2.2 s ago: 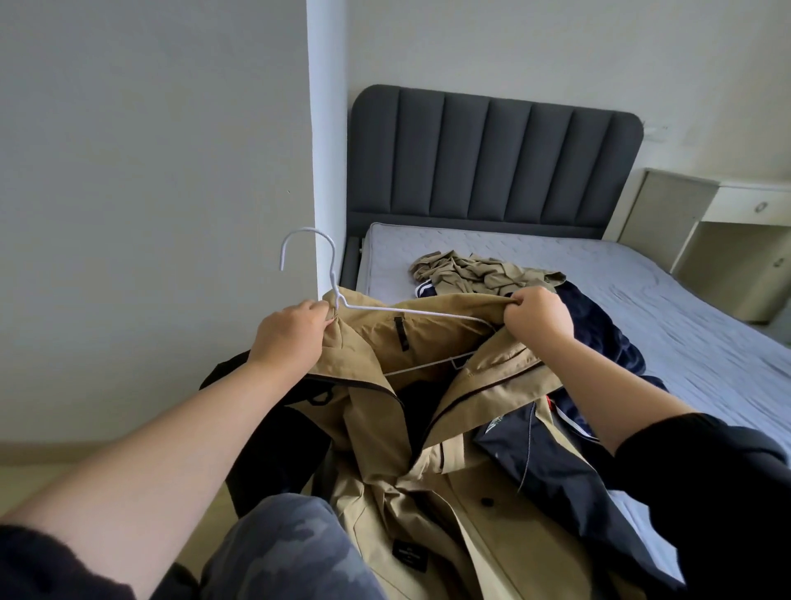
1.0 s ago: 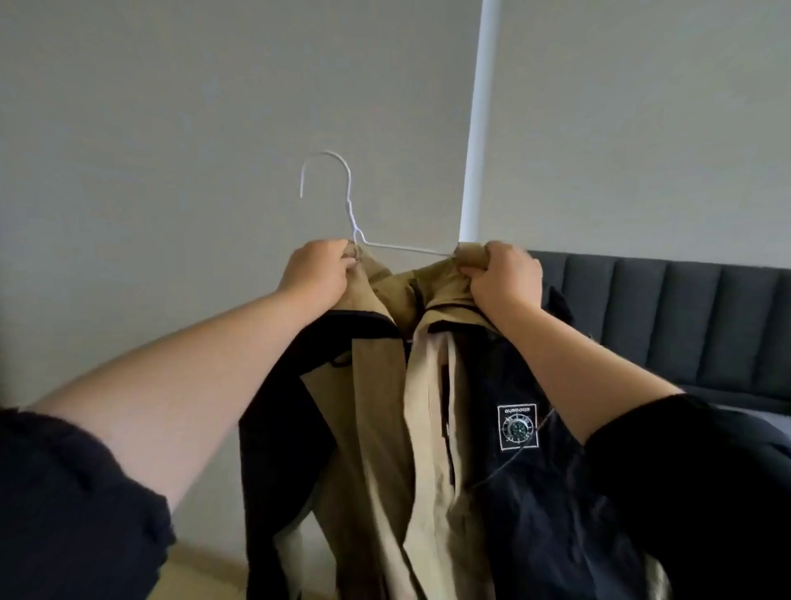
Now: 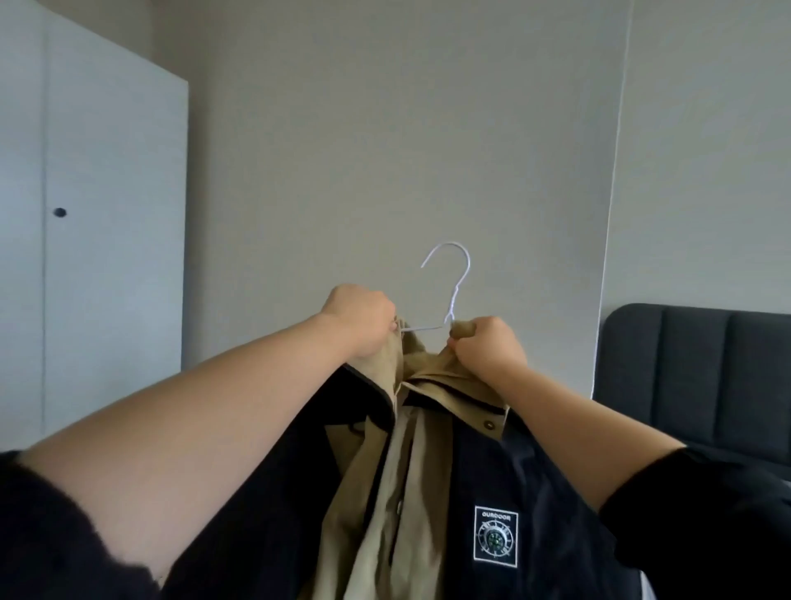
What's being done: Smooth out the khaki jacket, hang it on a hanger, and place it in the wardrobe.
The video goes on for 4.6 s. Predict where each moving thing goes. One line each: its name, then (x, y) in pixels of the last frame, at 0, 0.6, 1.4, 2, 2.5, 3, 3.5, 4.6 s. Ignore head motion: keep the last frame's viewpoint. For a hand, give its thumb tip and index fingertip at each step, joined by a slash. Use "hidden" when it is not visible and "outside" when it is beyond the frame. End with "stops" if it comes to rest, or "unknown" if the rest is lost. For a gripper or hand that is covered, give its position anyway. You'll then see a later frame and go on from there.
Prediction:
khaki and black jacket: (408, 495) (417, 541) (410, 576) (415, 557) (426, 563) (421, 586) (414, 587) outside
white wire hanger: (450, 315) (450, 349) (494, 349) (462, 371) (470, 374) (472, 374) (442, 354) outside
left hand: (398, 308)/(383, 312) (390, 364)/(380, 356) (383, 377)/(368, 417) (407, 329)/(401, 343) (421, 346)/(429, 353) (404, 407)/(400, 400) (380, 379)/(373, 356) (680, 277)/(655, 285)
right hand: (453, 338)/(454, 342) (458, 369)/(468, 372) (491, 373)/(504, 379) (461, 400)/(471, 402) (468, 403)/(477, 404) (467, 403)/(484, 400) (498, 408)/(510, 417) outside

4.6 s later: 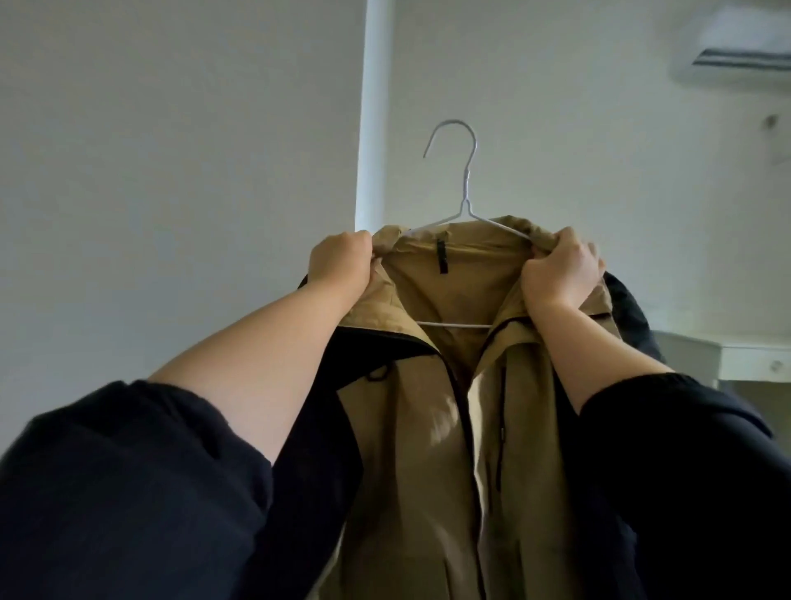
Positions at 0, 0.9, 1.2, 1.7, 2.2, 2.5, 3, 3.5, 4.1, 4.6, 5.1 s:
khaki and black jacket: (451, 433) outside outside outside outside outside outside outside outside outside outside
white wire hanger: (466, 205) (440, 478) stops
left hand: (368, 245)/(356, 251) (438, 514)/(433, 475) outside/(435, 594) outside outside outside outside (488, 586)/(472, 597) outside outside outside
right hand: (554, 261)/(554, 247) (504, 506)/(510, 492) outside outside outside outside outside (490, 554)/(484, 565) (493, 557)/(483, 566) (483, 541)/(473, 548) (479, 531)/(468, 540)

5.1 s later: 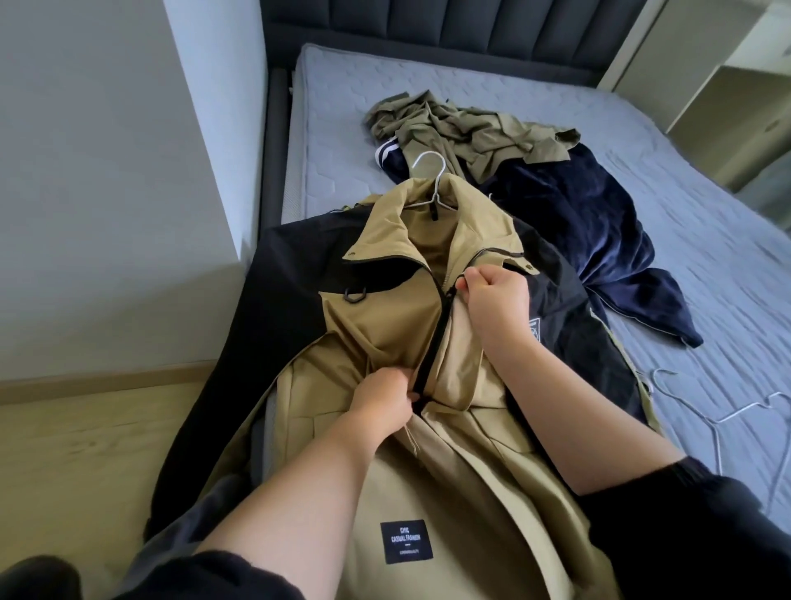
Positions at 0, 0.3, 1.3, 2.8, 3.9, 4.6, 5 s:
khaki and black jacket: (433, 396) (430, 399) (431, 401) (418, 399) (443, 345) hidden hidden
left hand: (411, 390)/(411, 378) (459, 348)/(433, 335) (415, 356)/(408, 368) (418, 308)/(408, 322) (389, 156)/(396, 146) unknown
right hand: (473, 273)/(459, 290) (466, 272)/(454, 294) (471, 274)/(453, 297) (482, 198)/(472, 201) unknown

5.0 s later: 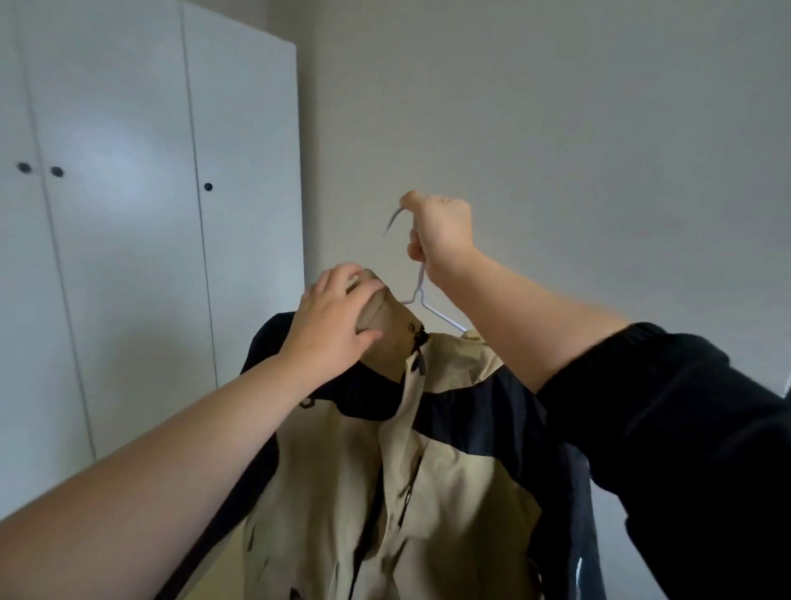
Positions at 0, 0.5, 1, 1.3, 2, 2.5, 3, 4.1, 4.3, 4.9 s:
khaki and black jacket: (408, 458) (339, 467) (329, 459) (326, 463) (310, 492) (338, 484) (335, 493) (348, 498) (341, 497) (345, 526)
white wire hanger: (419, 292) (334, 304) (320, 287) (311, 291) (330, 325) (313, 308) (337, 332) (357, 331) (369, 345) (376, 369)
left hand: (381, 328)/(380, 279) (300, 334)/(287, 322) (278, 320)/(268, 332) (273, 318)/(268, 335) (286, 332)/(263, 356) (275, 349)/(275, 362) (300, 349)/(285, 374) (322, 371)/(306, 367) (331, 371)/(312, 373) (332, 381)/(317, 379)
right hand: (406, 209)/(417, 215) (319, 233)/(340, 234) (426, 334)/(433, 338) (459, 355)/(459, 352) (448, 371)/(457, 379) (415, 354)/(435, 347) (503, 379)/(499, 386) (395, 383)/(399, 395) (402, 401)/(417, 420) (395, 376)/(398, 382)

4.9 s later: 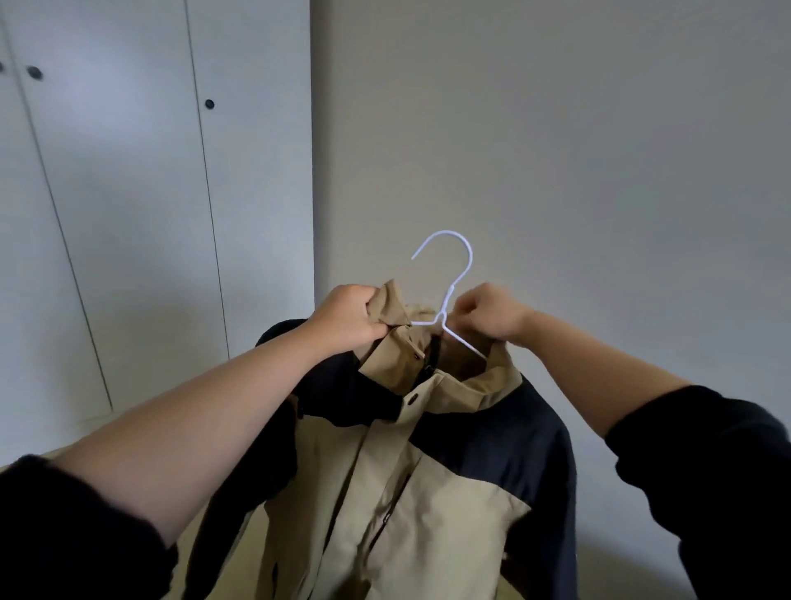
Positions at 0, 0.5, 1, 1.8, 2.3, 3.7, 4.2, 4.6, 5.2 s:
khaki and black jacket: (402, 470) (425, 463) (445, 483) (443, 489) (423, 485) (418, 468) (414, 447) (398, 415) (331, 342)
white wire hanger: (441, 314) (430, 364) (429, 414) (422, 404) (418, 397) (456, 287) (435, 258) (419, 251) (335, 248)
left hand: (382, 325)/(368, 322) (373, 330)/(375, 339) (362, 468)/(376, 393) (420, 395)/(417, 401) (409, 349)/(412, 363) (398, 325)/(382, 329) (374, 283)/(364, 297) (370, 275)/(359, 290) (298, 260)/(291, 269)
right hand: (449, 323)/(455, 329) (443, 278)/(448, 285) (454, 275)/(461, 286) (450, 275)/(459, 285) (446, 293)/(450, 302) (455, 273)/(454, 271) (511, 329)/(497, 311) (479, 302)/(487, 261) (361, 265)/(369, 270)

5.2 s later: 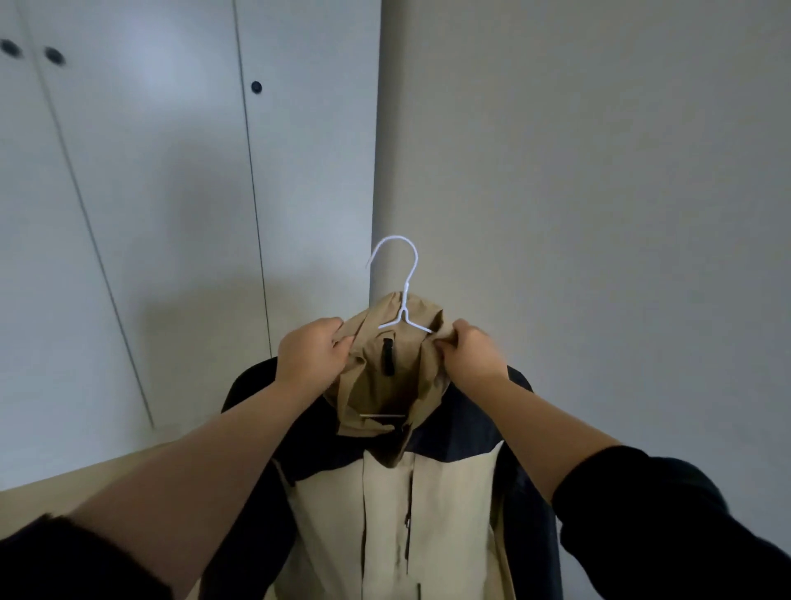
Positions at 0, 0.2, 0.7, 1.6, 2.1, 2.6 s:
khaki and black jacket: (389, 470) (338, 370) (169, 120) outside outside outside
white wire hanger: (403, 312) (357, 228) outside outside outside outside
white wardrobe door with black knob: (167, 179) (167, 179) (167, 179) (167, 179) (124, 44) (102, 23)
left hand: (346, 330)/(336, 347) (298, 245)/(285, 259) outside outside outside outside
right hand: (440, 336)/(452, 345) (402, 255)/(409, 261) (244, 5)/(251, 21) (23, 64)/(35, 73) (39, 62)/(51, 51) (42, 28)/(55, 50)

